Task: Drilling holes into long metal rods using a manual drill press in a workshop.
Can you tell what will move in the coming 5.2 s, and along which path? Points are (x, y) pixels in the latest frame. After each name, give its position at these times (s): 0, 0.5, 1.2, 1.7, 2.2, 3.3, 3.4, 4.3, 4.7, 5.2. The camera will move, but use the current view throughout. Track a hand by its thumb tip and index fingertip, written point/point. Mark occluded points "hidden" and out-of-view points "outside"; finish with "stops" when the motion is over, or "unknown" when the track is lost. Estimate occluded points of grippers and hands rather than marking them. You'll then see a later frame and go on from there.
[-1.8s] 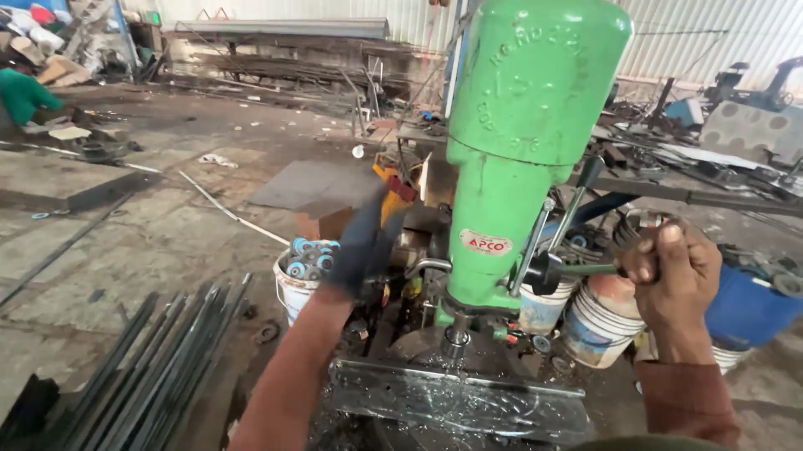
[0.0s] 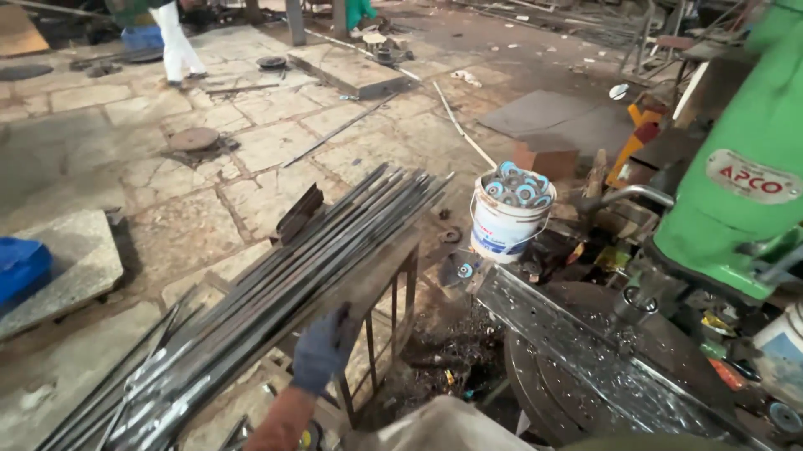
long square metal rod: hidden hidden (378, 206) (363, 256) (366, 313) (438, 253) (441, 253) (450, 242) (455, 235) (453, 234)
left hand: (352, 326)/(344, 307) (386, 253)/(371, 253) (357, 248)/(363, 260) (332, 289)/(335, 281) (342, 286)/(348, 277) (472, 285)/(474, 276) (477, 283)/(480, 274) (515, 284)/(517, 270) stops

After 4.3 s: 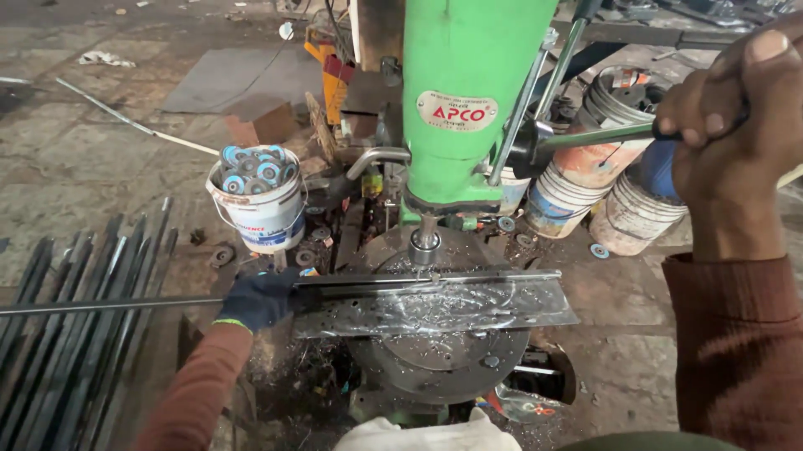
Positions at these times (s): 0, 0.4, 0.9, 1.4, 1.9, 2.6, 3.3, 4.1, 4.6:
left hand: (306, 293)/(299, 276) (307, 293)/(303, 272) (307, 295)/(299, 274) (306, 292)/(300, 273) (309, 293)/(300, 276) (296, 286)/(292, 277) (296, 285)/(295, 277) (293, 281)/(294, 275) (299, 285)/(295, 276)
right hand: (775, 57)/(725, 103) (781, 72)/(731, 119) (764, 219)/(669, 229) (614, 300)/(601, 303) (579, 253)/(573, 241) (557, 265)/(567, 248) (562, 262)/(566, 254) (510, 232)/(513, 243) (506, 226)/(510, 231)

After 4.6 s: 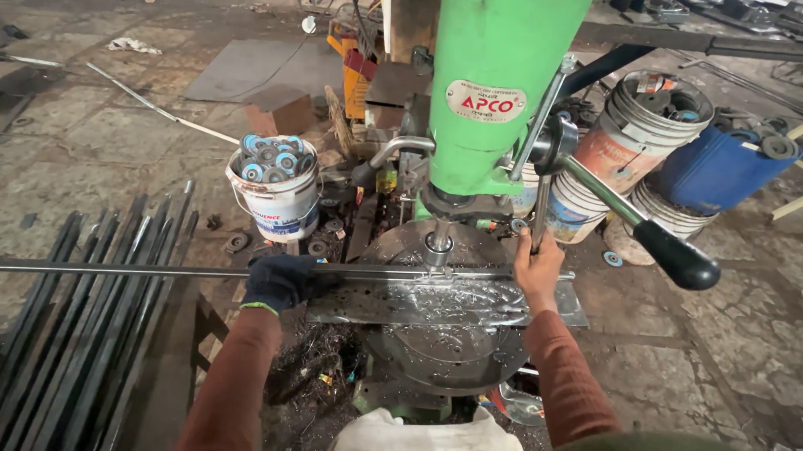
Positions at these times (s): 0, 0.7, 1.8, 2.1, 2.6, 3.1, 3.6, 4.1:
long square metal rod: (220, 272) (209, 275) (252, 280) (264, 280) (267, 274) (261, 277) (262, 274) (264, 272)
left hand: (315, 277)/(311, 268) (306, 272)/(309, 264) (360, 279)/(314, 222) (328, 280)/(323, 263) (300, 253)/(318, 255) (313, 259)/(324, 260) (310, 251)/(314, 256) (336, 282)/(327, 264)
right hand: (525, 229)/(529, 233) (539, 265)/(558, 262) (663, 171)/(671, 172) (659, 180)/(664, 183) (638, 213)/(639, 210) (603, 254)/(630, 253) (596, 264)/(620, 261) (597, 263)/(612, 267)

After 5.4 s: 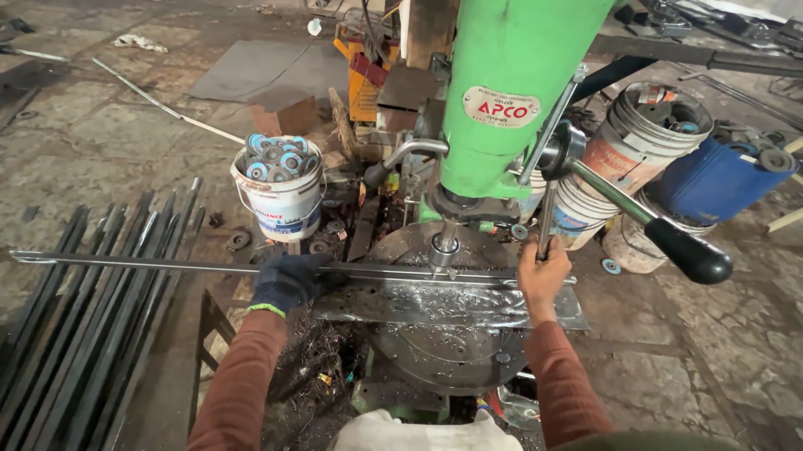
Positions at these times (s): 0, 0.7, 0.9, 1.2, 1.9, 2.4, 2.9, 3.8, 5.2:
long square metal rod: (279, 269) (283, 273) (282, 272) (276, 272) (355, 278) (361, 276) stops
drill press feed handle with black knobs: (562, 150) (565, 153) (567, 152) (569, 154) (583, 148) (586, 152) (580, 151) (572, 156) (563, 152)
left hand: (331, 282)/(332, 259) (344, 270)/(337, 268) (341, 273)/(336, 265) (334, 272)/(326, 260) (349, 284)/(315, 234) (344, 273)/(340, 257) (353, 275)/(344, 258) (350, 275)/(339, 260) (351, 276)/(338, 264)
right hand: (533, 237)/(535, 248) (533, 233)/(532, 237) (558, 268)/(579, 266) (685, 159)/(696, 161) (707, 121)/(711, 116) (694, 154)/(695, 151) (673, 175)/(670, 177) (616, 249)/(642, 248) (578, 274)/(594, 280)

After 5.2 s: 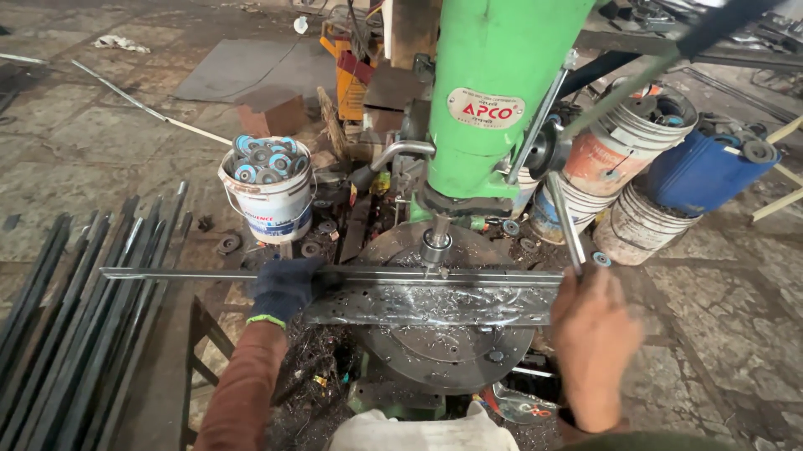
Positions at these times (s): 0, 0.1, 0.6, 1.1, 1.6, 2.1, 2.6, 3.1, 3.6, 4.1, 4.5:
long square metal rod: (351, 276) (355, 274) (356, 276) (359, 277) (362, 276) (363, 276) (364, 280) (435, 282) stops
drill press feed handle with black knobs: (550, 150) (553, 149) (551, 150) (552, 151) (550, 151) (549, 149) (575, 156) (572, 153) (578, 151) (564, 153) (562, 154)
left hand: (339, 278)/(325, 266) (336, 275)/(324, 264) (331, 274)/(323, 260) (331, 278)/(325, 261) (323, 275)/(323, 261) (335, 276)/(324, 260) (285, 282)/(275, 262) (349, 284)/(312, 226) (346, 281)/(330, 260) stops
right hand: (565, 274)/(581, 279) (548, 275)/(568, 275) (526, 248)/(528, 255) (524, 240)/(525, 251) (522, 234)/(524, 244) (525, 253)/(535, 257) (706, 115)/(716, 118) (709, 87)/(714, 90) (708, 102)/(709, 106) (634, 233)/(639, 252) (608, 252)/(634, 247)

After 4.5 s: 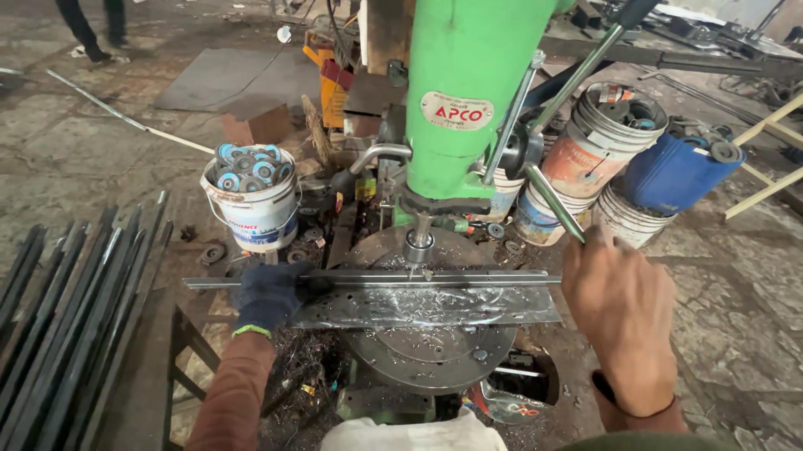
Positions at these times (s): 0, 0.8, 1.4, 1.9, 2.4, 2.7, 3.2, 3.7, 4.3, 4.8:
long square metal rod: (422, 281) (420, 280) (419, 281) (428, 283) (429, 281) (428, 279) (432, 280) (427, 278) (498, 282) (511, 278)
left hand: (326, 286)/(310, 268) (321, 287)/(309, 268) (325, 287)/(310, 270) (327, 286)/(311, 269) (301, 288)/(307, 267) (325, 285)/(311, 273) (321, 285)/(310, 270) (324, 285)/(310, 265) (300, 300)/(264, 256) (323, 291)/(293, 241)
right hand: (571, 242)/(595, 236) (555, 254)/(576, 264) (548, 258)/(569, 264) (512, 267)/(519, 267) (500, 236)/(504, 243) (501, 232)/(504, 245) (492, 216)/(496, 229) (538, 258)/(556, 250) (655, 77)/(659, 89) (644, 82)/(656, 94)

